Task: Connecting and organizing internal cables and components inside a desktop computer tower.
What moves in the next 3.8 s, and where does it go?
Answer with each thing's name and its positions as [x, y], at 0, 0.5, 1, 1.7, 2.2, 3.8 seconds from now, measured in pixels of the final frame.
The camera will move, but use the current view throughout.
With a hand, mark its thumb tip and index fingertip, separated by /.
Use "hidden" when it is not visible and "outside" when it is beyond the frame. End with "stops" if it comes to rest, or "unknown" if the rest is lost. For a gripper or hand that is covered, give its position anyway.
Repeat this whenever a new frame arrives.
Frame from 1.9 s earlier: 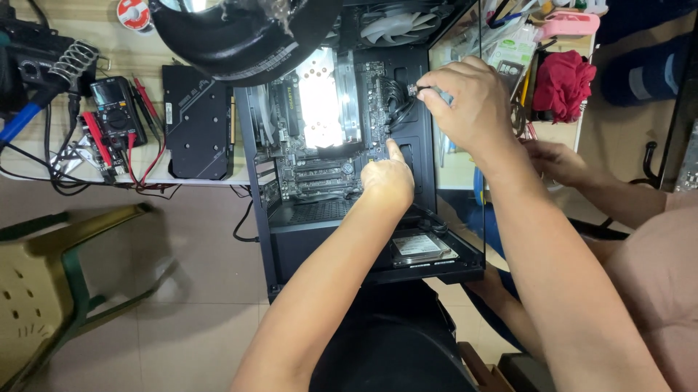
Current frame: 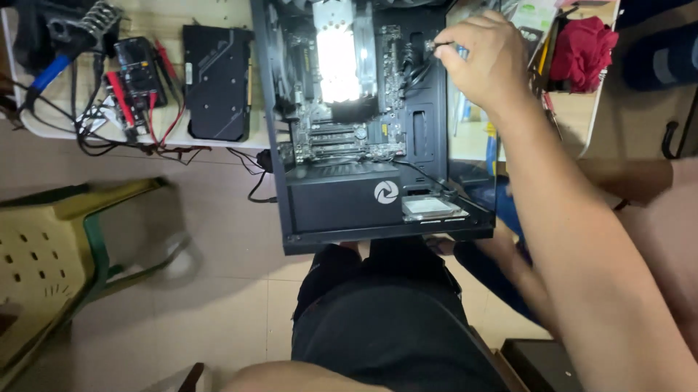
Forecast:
right hand: [441, 50]/[436, 43] [444, 50]/[441, 43] [443, 52]/[436, 47] [442, 59]/[442, 58] [444, 61]/[442, 57] [444, 65]/[443, 66]

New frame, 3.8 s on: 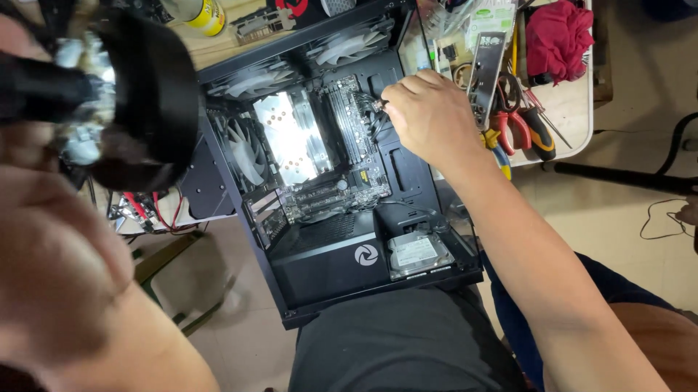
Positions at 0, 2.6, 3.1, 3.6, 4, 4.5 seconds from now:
black and teal desk lamp: [125, 100] [334, 167] [339, 169] [325, 154] stops
left hand: outside [294, 188]/[276, 165] [321, 194]/[305, 181] [350, 227]/[355, 228] [421, 230]/[402, 192] [386, 248]/[380, 226]

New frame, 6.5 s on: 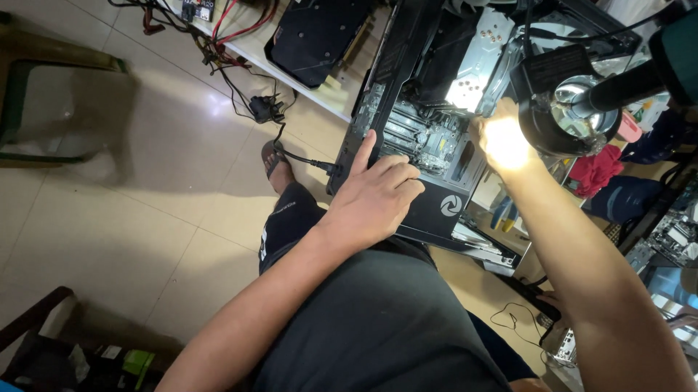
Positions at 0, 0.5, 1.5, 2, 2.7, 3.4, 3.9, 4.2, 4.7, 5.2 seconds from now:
black and teal desk lamp: [569, 107] [569, 107] [569, 107] [569, 107] [569, 107] [569, 107] [569, 107] [569, 107] [574, 120] [590, 91]
left hand: [412, 195]/[417, 189] [411, 196]/[416, 190] [414, 195]/[417, 190] [412, 193]/[415, 190] [414, 193]/[412, 190] [415, 192]/[415, 190] [415, 191]/[416, 188] [416, 192]/[417, 189] [631, 155]/[643, 65] outside
right hand: [497, 118]/[510, 126] [488, 120]/[493, 132] [470, 112]/[485, 121] [474, 113]/[488, 123] [480, 114]/[493, 124] [466, 118]/[472, 125] [459, 144]/[464, 149] [454, 158]/[459, 160] [476, 133]/[482, 134] [485, 182]/[492, 195]

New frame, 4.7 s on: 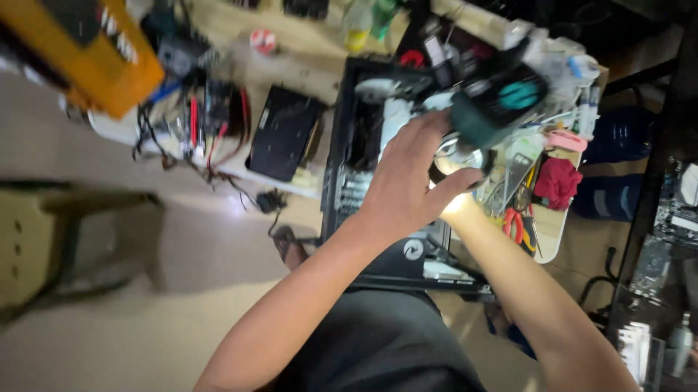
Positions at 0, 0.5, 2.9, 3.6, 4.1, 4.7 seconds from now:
black and teal desk lamp: [460, 158] [431, 141] [433, 69] stops
black power cable bundle: hidden [525, 151] [503, 144] [494, 151] [507, 150] [515, 150]
left hand: [482, 176]/[462, 119] [487, 104]/[468, 89] [395, 195]/[412, 205] [428, 162]/[424, 152] [441, 155]/[440, 149] [442, 163]/[441, 155]
right hand: [432, 178]/[437, 178] [447, 218]/[456, 227] [458, 159]/[445, 169] [442, 158]/[428, 166] [441, 172]/[437, 166] [446, 164]/[442, 160]

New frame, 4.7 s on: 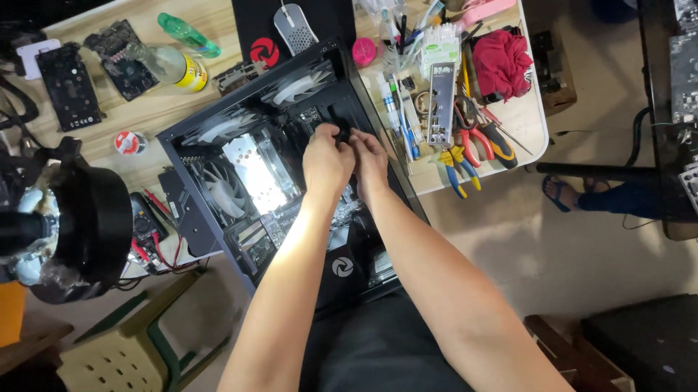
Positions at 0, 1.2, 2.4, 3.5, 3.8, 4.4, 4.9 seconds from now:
black power cable bundle: [344, 134] [350, 145] [355, 147] [348, 140] [350, 139] [344, 143] [341, 152]
left hand: [341, 143]/[337, 134] [342, 125]/[332, 121] [348, 126]/[349, 127] [340, 139]/[346, 134] [345, 148]/[347, 134] [337, 150]/[339, 145] [336, 180]/[325, 164]
right hand: [354, 136]/[351, 130] [360, 141]/[361, 143] [359, 156]/[352, 143] [345, 154]/[347, 141] [357, 141]/[354, 136] [354, 141]/[348, 141] [352, 163]/[349, 158]

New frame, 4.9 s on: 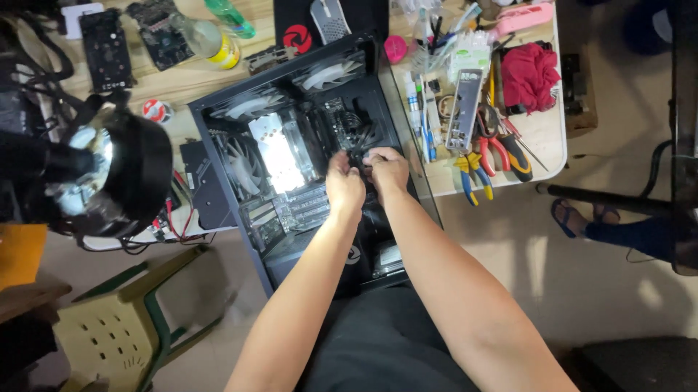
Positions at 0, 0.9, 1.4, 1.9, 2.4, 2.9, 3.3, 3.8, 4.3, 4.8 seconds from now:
black power cable bundle: [360, 144] [366, 134] [370, 138] [367, 127] [362, 123] [363, 126] [365, 127] [367, 132] [365, 126] [359, 126]
left hand: [353, 169]/[343, 153] [364, 141]/[360, 133] [366, 141]/[366, 133] [365, 142]/[364, 135] [364, 141]/[363, 132] [363, 139]/[364, 136] [364, 142]/[366, 134] [364, 146]/[364, 135] [362, 145]/[359, 141] [344, 132]/[353, 122]
right hand: [370, 155]/[367, 150] [373, 138]/[376, 124] [378, 134]/[376, 133] [379, 136]/[374, 123] [373, 133]/[374, 125] [381, 132]/[376, 129] [380, 122]/[377, 124] [384, 135]/[378, 125] [377, 137]/[378, 128] [387, 229]/[381, 213]

